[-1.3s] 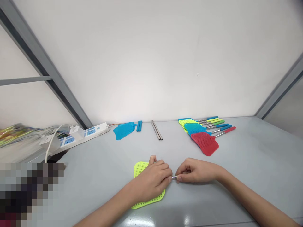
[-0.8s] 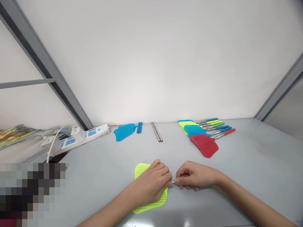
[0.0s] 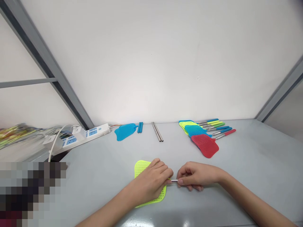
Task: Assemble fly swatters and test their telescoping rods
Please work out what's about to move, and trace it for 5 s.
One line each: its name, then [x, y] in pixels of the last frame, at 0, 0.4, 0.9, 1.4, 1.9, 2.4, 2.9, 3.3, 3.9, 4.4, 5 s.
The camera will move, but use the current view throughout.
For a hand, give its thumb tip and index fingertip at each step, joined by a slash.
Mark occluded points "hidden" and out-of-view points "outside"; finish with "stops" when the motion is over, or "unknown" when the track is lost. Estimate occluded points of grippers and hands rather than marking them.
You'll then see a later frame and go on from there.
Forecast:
lime green fly swatter with telescoping metal rod: [155, 182] [154, 183] [154, 186] [161, 162] [163, 165] [165, 165] [165, 163] [164, 162] [161, 161] stops
left hand: [170, 179]/[169, 182] [171, 183]/[167, 185] [170, 183]/[171, 181] [153, 153]/[149, 144] [157, 162]/[150, 144] [159, 164]/[153, 144] [158, 159]/[152, 141] [157, 156]/[153, 141] [153, 152]/[150, 140] [152, 151]/[149, 139] [154, 154]/[154, 141]
right hand: [181, 183]/[182, 189] [182, 181]/[184, 187] [181, 181]/[182, 186] [178, 165]/[182, 173] [179, 168]/[183, 177] [181, 168]/[186, 177] [181, 167]/[186, 177] [181, 166]/[184, 176] [182, 161]/[182, 171] stops

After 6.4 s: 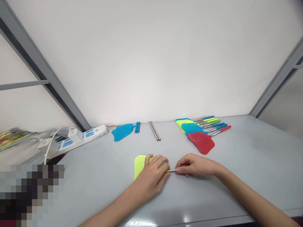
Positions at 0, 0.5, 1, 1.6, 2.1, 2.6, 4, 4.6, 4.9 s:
lime green fly swatter with telescoping metal rod: [152, 172] [153, 175] [153, 180] [153, 181] [152, 180] [152, 179] [150, 184] [148, 177] [147, 180]
left hand: [167, 172]/[170, 174] [172, 175]/[172, 178] [171, 176]/[171, 181] [171, 176]/[173, 182] [170, 176]/[168, 184] [170, 176]/[166, 184] [166, 179]/[163, 185] [164, 176]/[164, 181] [169, 180]/[167, 184]
right hand: [178, 171]/[179, 176] [179, 184]/[175, 178] [178, 178]/[183, 182] [177, 177]/[183, 182] [177, 176]/[183, 182] [178, 176]/[183, 181] [179, 178]/[184, 184] [177, 176]/[180, 183] [177, 179]/[180, 185]

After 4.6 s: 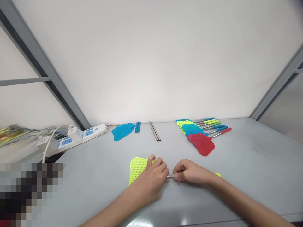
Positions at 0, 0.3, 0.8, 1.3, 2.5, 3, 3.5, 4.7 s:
left hand: [164, 177]/[164, 183] [169, 181]/[167, 185] [167, 179]/[166, 186] [169, 177]/[169, 187] [166, 175]/[159, 185] [166, 176]/[158, 185] [169, 179]/[162, 188] [169, 178]/[164, 186]

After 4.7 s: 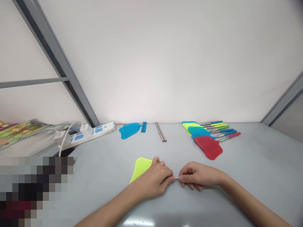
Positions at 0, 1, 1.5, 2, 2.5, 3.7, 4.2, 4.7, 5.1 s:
lime green fly swatter with telescoping metal rod: [149, 177] [149, 177] [149, 177] [148, 175] [147, 170] [146, 166] [147, 166] [144, 170] [143, 166]
left hand: [175, 178]/[170, 186] [177, 180]/[169, 186] [177, 179]/[171, 186] [176, 178]/[170, 186] [173, 173]/[165, 182] [169, 168]/[160, 172] [171, 169]/[162, 176] [177, 175]/[174, 181] [172, 170]/[170, 178]
right hand: [181, 179]/[187, 189] [181, 179]/[185, 188] [181, 180]/[186, 189] [181, 179]/[185, 188] [180, 176]/[187, 184] [184, 172]/[190, 180] [185, 173]/[191, 181] [182, 174]/[187, 182] [183, 173]/[187, 182]

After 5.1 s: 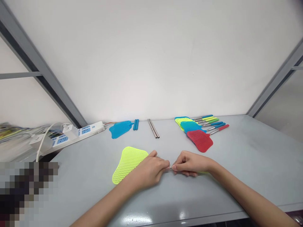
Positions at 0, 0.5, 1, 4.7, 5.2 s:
lime green fly swatter with telescoping metal rod: [134, 166] [128, 162] [124, 161] [130, 154] [130, 154]
left hand: [164, 167]/[162, 175] [159, 162]/[154, 172] [155, 161]/[148, 169] [175, 176]/[176, 183] [164, 160]/[167, 163]
right hand: [175, 169]/[179, 177] [179, 166]/[183, 174] [179, 165]/[181, 172] [179, 162]/[178, 168] [180, 163]/[179, 168]

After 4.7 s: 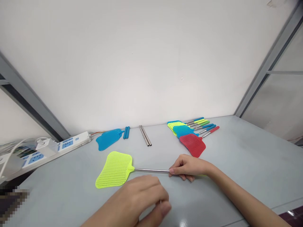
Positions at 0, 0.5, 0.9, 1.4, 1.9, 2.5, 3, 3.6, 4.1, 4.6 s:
lime green fly swatter with telescoping metal rod: [118, 169] [118, 170] [116, 174] [111, 179] [108, 180] [105, 177] [105, 176] [104, 178] [106, 175] [101, 177]
left hand: [166, 196]/[168, 202] [157, 172]/[160, 175] [155, 174]/[155, 179] [157, 177]/[150, 184] [160, 176]/[152, 185] [158, 175]/[151, 182] [158, 175]/[150, 182] [158, 175]/[151, 182] [156, 175]/[159, 176] [154, 178]/[162, 177]
right hand: [173, 173]/[172, 179] [173, 173]/[173, 180] [173, 175]/[172, 181] [176, 179]/[179, 185] [174, 176]/[175, 183] [172, 175]/[174, 183] [171, 177]/[172, 183] [170, 177]/[171, 182] [169, 178]/[170, 180] [168, 180]/[169, 182]

